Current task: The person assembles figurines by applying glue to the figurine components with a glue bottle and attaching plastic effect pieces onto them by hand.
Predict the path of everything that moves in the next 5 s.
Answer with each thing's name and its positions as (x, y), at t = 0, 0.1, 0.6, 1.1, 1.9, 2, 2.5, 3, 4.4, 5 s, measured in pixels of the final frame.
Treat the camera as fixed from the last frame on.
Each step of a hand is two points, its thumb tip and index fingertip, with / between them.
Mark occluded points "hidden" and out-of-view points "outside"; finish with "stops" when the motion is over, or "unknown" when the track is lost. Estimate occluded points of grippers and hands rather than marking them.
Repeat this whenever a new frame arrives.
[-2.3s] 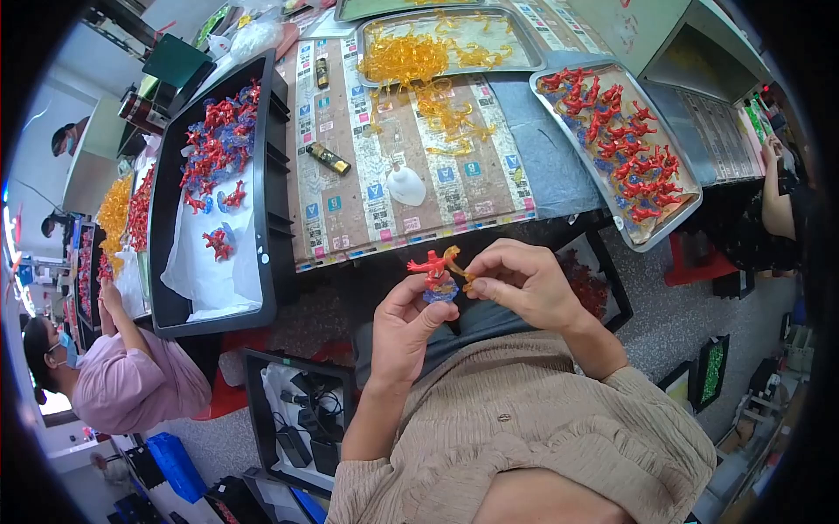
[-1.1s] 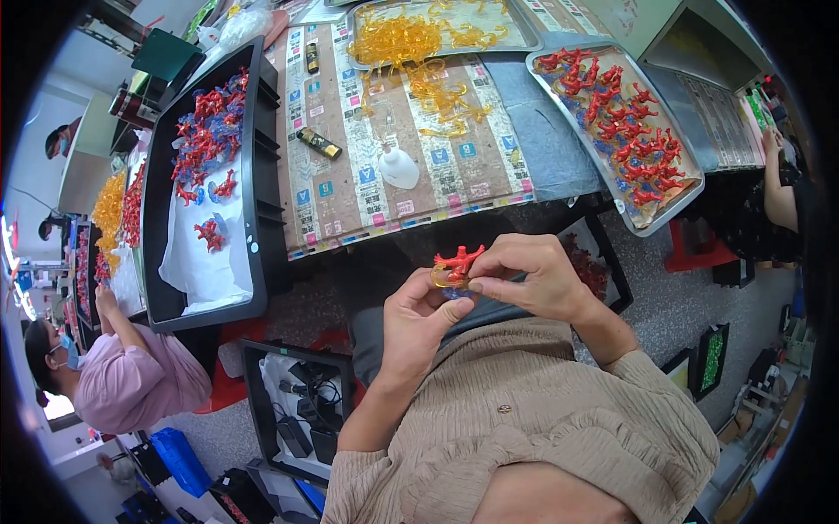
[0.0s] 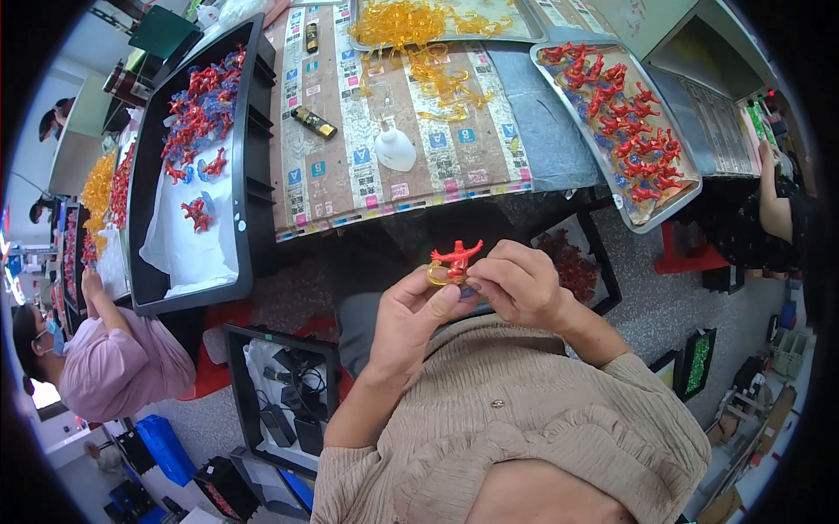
red figurine on blue base: (458, 263) (456, 266) (452, 271) (456, 272) (460, 271) (461, 273) (459, 276) (451, 264) (475, 204) (475, 224)
curved yellow plastic effect piece: (439, 275) (438, 278) (437, 287) (440, 288) (445, 286) (446, 287) (446, 290) (437, 273) hidden (478, 242)
left hand: (459, 290)/(460, 269) (454, 291)/(459, 272) (456, 299)/(461, 274) (460, 299)/(466, 275) (465, 297)/(468, 275) (466, 299)/(468, 276) (469, 302)/(467, 281) (459, 284)/(446, 262) (470, 229)/(470, 211) (471, 245)/(468, 220)
right hand: (474, 279)/(476, 269) (472, 280)/(475, 271) (470, 284)/(472, 277) (473, 286)/(476, 278) (477, 286)/(481, 273) (477, 289)/(480, 277) (472, 292)/(481, 282) (468, 283)/(470, 272) (493, 213)/(502, 220) (484, 249)/(458, 222)

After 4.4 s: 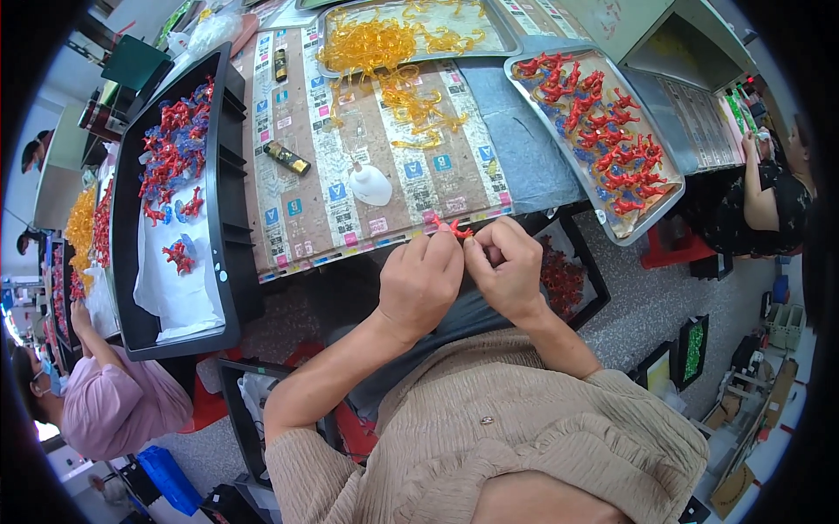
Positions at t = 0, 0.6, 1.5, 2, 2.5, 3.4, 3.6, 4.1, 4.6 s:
red figurine on blue base: (455, 232) (460, 257) (467, 270) (463, 264) (478, 265) (474, 286) (473, 288) (639, 194) (668, 166)
curved yellow plastic effect piece: hidden (460, 273) (464, 283) (435, 269) (438, 269) (441, 287) (439, 288) hidden hidden
left hand: (452, 258)/(451, 240) (454, 276)/(448, 253) (456, 288)/(454, 264) (453, 280)/(443, 255) (457, 288)/(457, 261) (459, 303)/(461, 271) (459, 305)/(461, 273) (400, 317)/(408, 289) (225, 327)/(228, 304)
right hand: (473, 239)/(483, 247) (466, 280)/(439, 252) (475, 293)/(449, 265) (470, 283)/(457, 268) (479, 284)/(475, 279) (486, 286)/(485, 268) (486, 289)/(485, 272) (637, 203)/(640, 194) (675, 173)/(679, 165)

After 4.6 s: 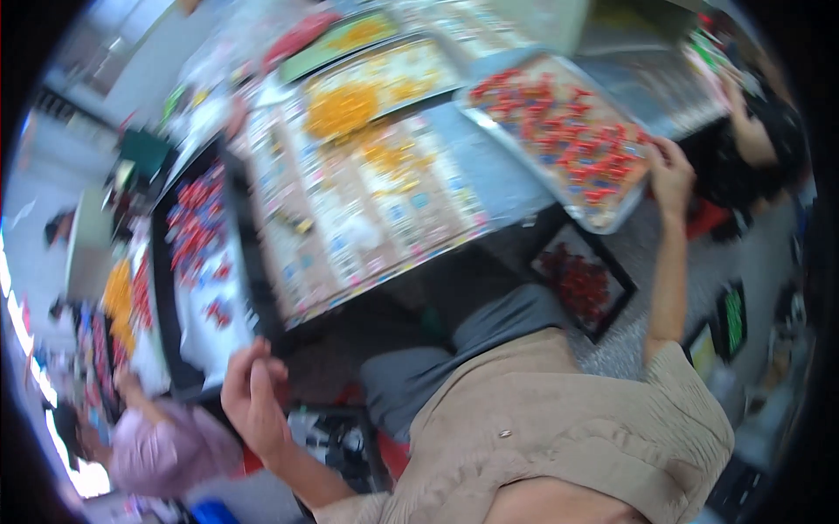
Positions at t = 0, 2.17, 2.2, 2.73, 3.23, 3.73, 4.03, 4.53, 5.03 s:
red figurine on blue base: (222, 318) (361, 334) (361, 334) (375, 321) (388, 316) stops
white glue bottle: (363, 232) (363, 232) (363, 232) (425, 260) (477, 303) stops
left hand: (258, 363)/(260, 344) (372, 340)/(367, 320) (369, 340)/(365, 320) (393, 338)/(376, 315) (410, 337)/(388, 315) (413, 337)/(394, 314) (414, 337)/(395, 315) (410, 337)/(392, 314) (409, 337)/(398, 317)
right hand: (653, 146)/(655, 137) (395, 278)/(395, 250) (392, 266)/(393, 235) (422, 268)/(416, 236) (467, 327)/(474, 287) unknown

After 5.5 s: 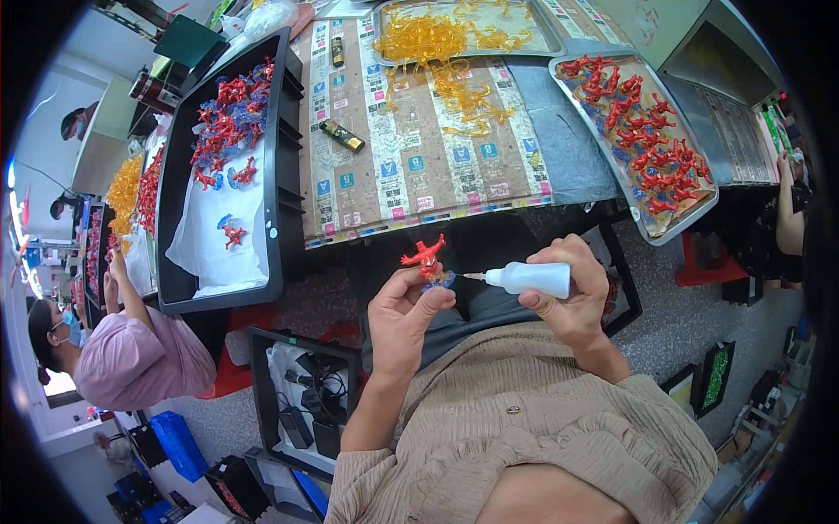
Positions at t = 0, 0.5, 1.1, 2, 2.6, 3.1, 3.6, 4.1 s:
red figurine on blue base: (430, 262) (443, 266) (448, 269) (449, 271) (427, 267) (411, 274) (422, 270) (432, 269)
white glue bottle: (533, 276) (534, 278) (530, 282) (527, 280) (486, 194) (403, 164) stops
left hand: (445, 290)/(437, 267) (455, 292)/(448, 271) (463, 293)/(451, 276) (452, 295)/(440, 270) (438, 292)/(423, 269) (414, 294)/(413, 275) (421, 290)/(420, 271) (433, 291)/(432, 272)

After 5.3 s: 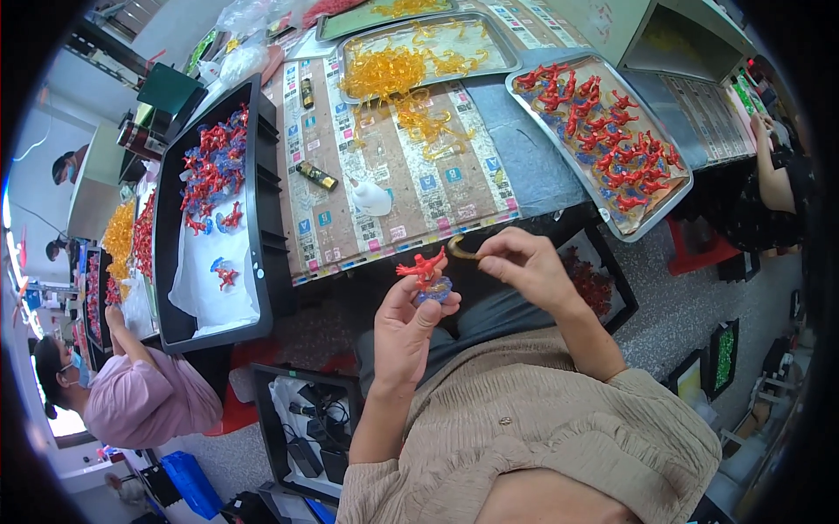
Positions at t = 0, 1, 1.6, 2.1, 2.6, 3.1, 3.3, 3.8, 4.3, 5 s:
red figurine on blue base: (427, 276) (460, 286) (462, 293) (465, 295) (464, 289) (468, 258) (471, 246) (483, 225) (485, 228) (483, 254)
curved yellow plastic effect piece: (459, 250) (449, 296) (447, 305) (451, 308) (447, 298) (476, 270) (476, 260) (487, 229) (491, 231) (485, 269)
left hand: (434, 305)/(432, 271) (473, 317)/(462, 291) (476, 325)/(467, 297) (483, 327)/(473, 300) (472, 306)/(468, 290) (462, 281)/(460, 248) (465, 271)/(462, 238) (475, 246)/(474, 223) (474, 245)/(476, 226) (477, 278)/(475, 250)
right hand: (484, 264)/(483, 256) (480, 300)/(476, 289) (480, 309)/(484, 298) (482, 308)/(486, 299) (480, 306)/(481, 296) (473, 277)/(480, 277) (475, 268)/(481, 269) (489, 237)/(494, 242) (491, 238)/(500, 248) (486, 277)/(463, 259)

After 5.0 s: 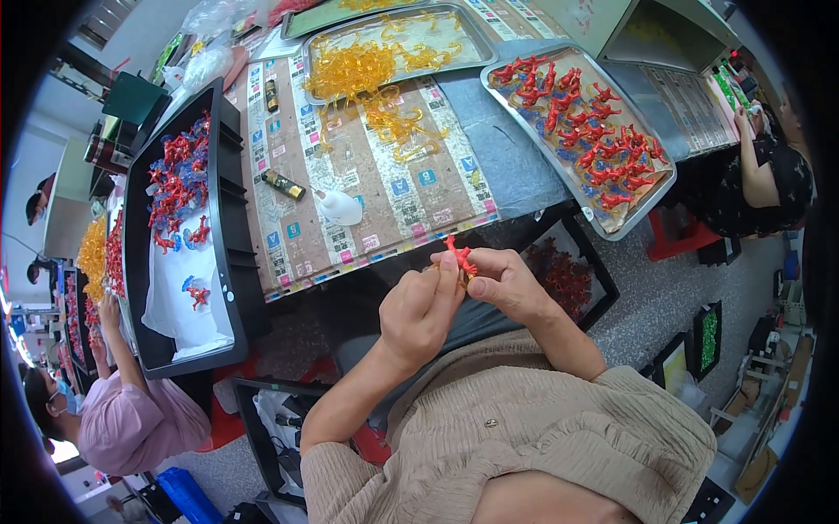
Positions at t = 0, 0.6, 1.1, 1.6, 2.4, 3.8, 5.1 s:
red figurine on blue base: (463, 261) (460, 272) (462, 273) (450, 273) (446, 274) hidden hidden
curved yellow plastic effect piece: (465, 276) (461, 292) (462, 291) (444, 285) (422, 276) hidden hidden
red figurine on blue base: (198, 293) (198, 293) (198, 293) (198, 293) (198, 293) (198, 293) (269, 332)
left hand: (457, 285)/(454, 258) (456, 295)/(451, 268) (458, 296)/(454, 268) (454, 289)/(444, 263) (430, 280)/(443, 269) (159, 307)/(155, 294) (277, 357)/(265, 287)
right hand: (467, 285)/(442, 265) (466, 298)/(441, 272) (467, 302)/(442, 271) (459, 298)/(444, 275) (476, 264)/(478, 260) (658, 112)/(657, 107) (340, 219)/(335, 180)

